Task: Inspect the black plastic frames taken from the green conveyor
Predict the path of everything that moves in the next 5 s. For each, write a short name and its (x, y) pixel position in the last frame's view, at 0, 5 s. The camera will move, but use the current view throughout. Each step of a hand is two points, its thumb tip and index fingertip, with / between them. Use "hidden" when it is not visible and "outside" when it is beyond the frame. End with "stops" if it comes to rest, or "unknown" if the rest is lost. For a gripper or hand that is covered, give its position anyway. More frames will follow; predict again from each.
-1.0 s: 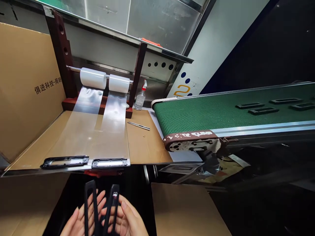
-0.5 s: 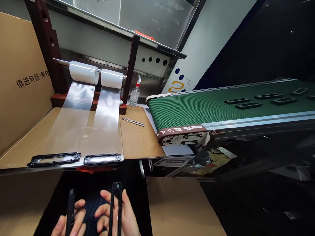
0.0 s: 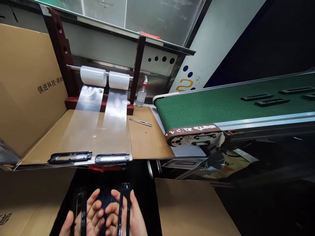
black plastic slotted frame: (79, 212) (110, 220)
black plastic slotted frame: (124, 210) (111, 213)
right hand: (134, 189)/(108, 192) (130, 218)/(125, 201)

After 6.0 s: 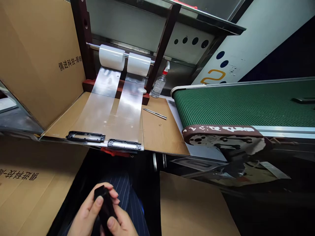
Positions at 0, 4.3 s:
right hand: (110, 219)/(98, 202) outside

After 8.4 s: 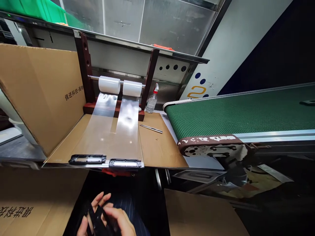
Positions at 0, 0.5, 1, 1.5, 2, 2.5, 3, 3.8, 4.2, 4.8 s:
black plastic slotted frame: hidden (100, 217) (101, 217) (102, 219) (102, 221) (104, 221) (104, 223) (92, 224) (96, 226) (94, 227)
black plastic slotted frame: hidden (104, 216) (103, 217) (104, 219) (106, 221) (107, 221) (106, 223) (94, 222) (97, 224) (95, 226)

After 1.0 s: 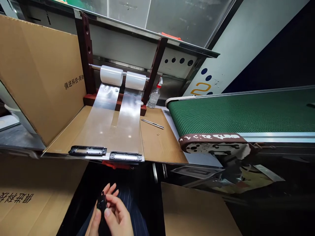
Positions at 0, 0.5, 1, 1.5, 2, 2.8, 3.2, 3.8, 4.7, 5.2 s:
black plastic slotted frame: (101, 206) (102, 209) (103, 210) (104, 210) (104, 212) (92, 212) (96, 215) (94, 215) (96, 216) (97, 216)
black plastic slotted frame: (103, 206) (105, 209) (106, 210) (107, 210) (106, 212) (94, 210) (97, 212) (95, 214) (97, 215) (98, 215)
left hand: (98, 202)/(108, 186) (98, 199)/(108, 188) (98, 202)/(108, 190) (98, 203)/(107, 191) (100, 202)/(108, 194) (84, 194)/(87, 191) (83, 193)/(93, 183) (86, 194)/(90, 192) (89, 194)/(100, 186) (94, 193)/(103, 185)
right hand: (106, 210)/(104, 196) (106, 212)/(106, 197) (108, 214)/(107, 198) (108, 210)/(108, 197) (106, 211)/(106, 197) (95, 232)/(102, 209) (115, 219)/(94, 231) (117, 222)/(102, 219) (103, 233)/(102, 234) (110, 221)/(105, 233)

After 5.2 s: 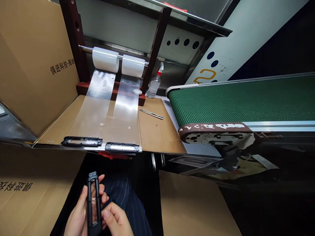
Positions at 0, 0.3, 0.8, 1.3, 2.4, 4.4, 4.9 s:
black plastic slotted frame: (94, 204) (93, 202) (93, 205) (102, 202) (103, 202) (111, 220) (112, 221)
black plastic slotted frame: (94, 203) (94, 202) (94, 204) (103, 202) (104, 202) (113, 220) (114, 221)
left hand: (90, 183)/(100, 175) (92, 183)/(99, 176) (91, 185)/(99, 178) (95, 185)/(102, 179) (99, 189)/(104, 182) unknown
right hand: (106, 210)/(103, 219) (107, 208)/(99, 217) (94, 230)/(96, 215) (113, 209)/(91, 223) (119, 205)/(86, 218) (128, 182)/(107, 202) (128, 183)/(107, 201)

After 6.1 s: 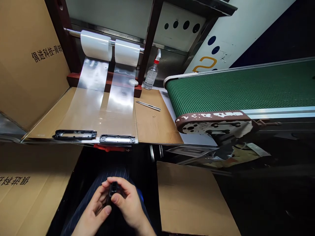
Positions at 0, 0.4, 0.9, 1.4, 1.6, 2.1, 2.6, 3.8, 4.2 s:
black plastic slotted frame: (111, 195) (106, 204) (110, 204) (103, 204) (100, 202) (99, 202) (100, 207) stops
black plastic slotted frame: (115, 194) (118, 193) (126, 189) (129, 186) (127, 189) (124, 197) (123, 198) stops
right hand: (113, 196)/(107, 179) (128, 172)/(115, 169) (136, 163)/(126, 161) (139, 163)/(130, 161) (138, 163)/(127, 163) (134, 167)/(121, 174) (130, 168)/(118, 176) stops

